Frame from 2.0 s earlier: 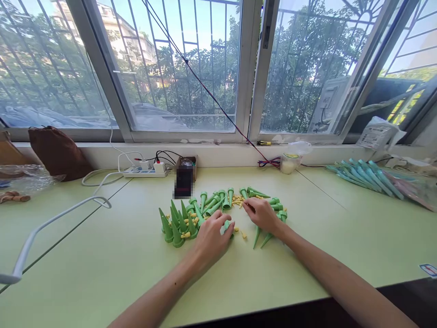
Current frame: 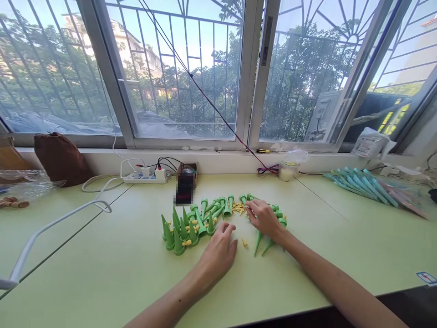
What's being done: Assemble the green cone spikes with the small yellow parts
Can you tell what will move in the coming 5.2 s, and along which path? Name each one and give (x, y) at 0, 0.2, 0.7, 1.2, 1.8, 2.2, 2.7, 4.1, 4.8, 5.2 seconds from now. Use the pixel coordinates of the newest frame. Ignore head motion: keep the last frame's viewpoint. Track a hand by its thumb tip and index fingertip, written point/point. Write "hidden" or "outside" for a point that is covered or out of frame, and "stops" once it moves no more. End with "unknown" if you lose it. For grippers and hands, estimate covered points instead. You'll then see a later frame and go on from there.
green cone spike: (226, 209) (226, 209) (226, 214) (234, 205) (227, 211) (230, 220) (228, 222) (232, 218) (235, 222) (231, 218)
left hand: (234, 240)/(238, 232) (235, 243)/(239, 235) (233, 238)/(240, 238) (237, 229)/(239, 232) (232, 220)/(233, 216) (233, 220)/(237, 222) (236, 222)/(236, 226) (230, 219)/(234, 225) (234, 222)/(235, 230) (232, 220)/(231, 223)
right hand: (248, 207)/(245, 209) (245, 207)/(242, 208) (230, 217)/(226, 214) (235, 213)/(232, 211) (230, 226)/(228, 222) (231, 226)/(227, 217) (230, 228)/(224, 221) (245, 218)/(237, 219) (237, 225)/(238, 228) (237, 219)/(233, 222)

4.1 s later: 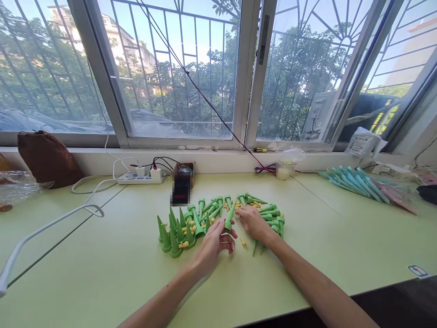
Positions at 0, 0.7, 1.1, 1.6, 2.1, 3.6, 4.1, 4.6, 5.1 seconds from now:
left hand: (228, 218)/(232, 225) (233, 222)/(233, 230) (230, 219)/(229, 223) (229, 219)/(225, 219) stops
right hand: (243, 217)/(235, 218) (235, 225)/(236, 227) (235, 218)/(231, 221) (229, 221)/(226, 222) (230, 223)/(227, 225) (230, 222)/(227, 227) (229, 221)/(230, 230) stops

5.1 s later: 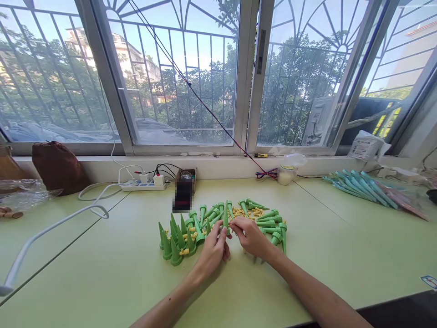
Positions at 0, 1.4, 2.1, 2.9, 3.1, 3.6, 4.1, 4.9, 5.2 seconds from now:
left hand: (229, 227)/(229, 224) (231, 229)/(230, 222) (231, 227)/(230, 224) (231, 227)/(230, 222) (232, 228)/(230, 221) (233, 230)/(230, 221) (234, 229)/(228, 225) (230, 225)/(229, 234) (228, 224)/(228, 235)
right hand: (231, 225)/(234, 237) (233, 223)/(237, 233) (230, 225)/(229, 230) stops

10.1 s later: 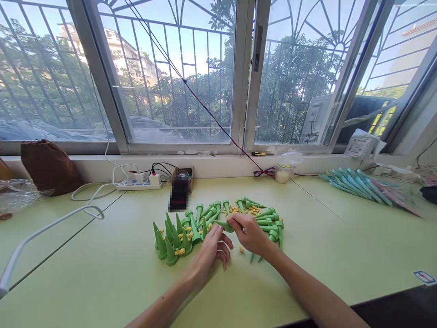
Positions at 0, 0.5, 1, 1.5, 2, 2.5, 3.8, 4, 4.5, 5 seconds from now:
left hand: (225, 225)/(226, 237) (228, 227)/(227, 239) (229, 227)/(227, 239) (229, 227)/(227, 239) (234, 231)/(231, 235) stops

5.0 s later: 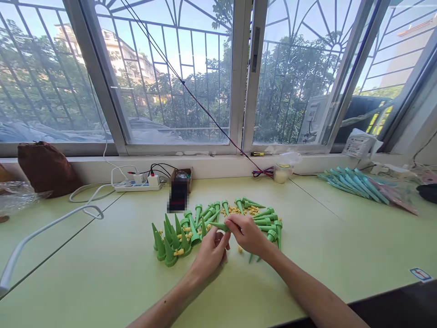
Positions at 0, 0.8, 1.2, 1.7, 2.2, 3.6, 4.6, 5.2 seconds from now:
green cone spike: (221, 227) (221, 227) (221, 227) (221, 227) (221, 227) (222, 227) (220, 223) (221, 218)
left hand: (232, 231)/(227, 238) (232, 231)/(227, 240) (232, 232)/(226, 241) (233, 232)/(225, 242) (234, 234)/(226, 241) (232, 231)/(226, 233) (230, 226)/(225, 231) (226, 225)/(225, 219)
right hand: (227, 221)/(229, 232) (227, 222)/(230, 233) (227, 223)/(230, 234) (227, 223)/(230, 233) (227, 223)/(230, 233) (228, 220)/(225, 228) (227, 223)/(220, 224) (228, 221)/(231, 227)

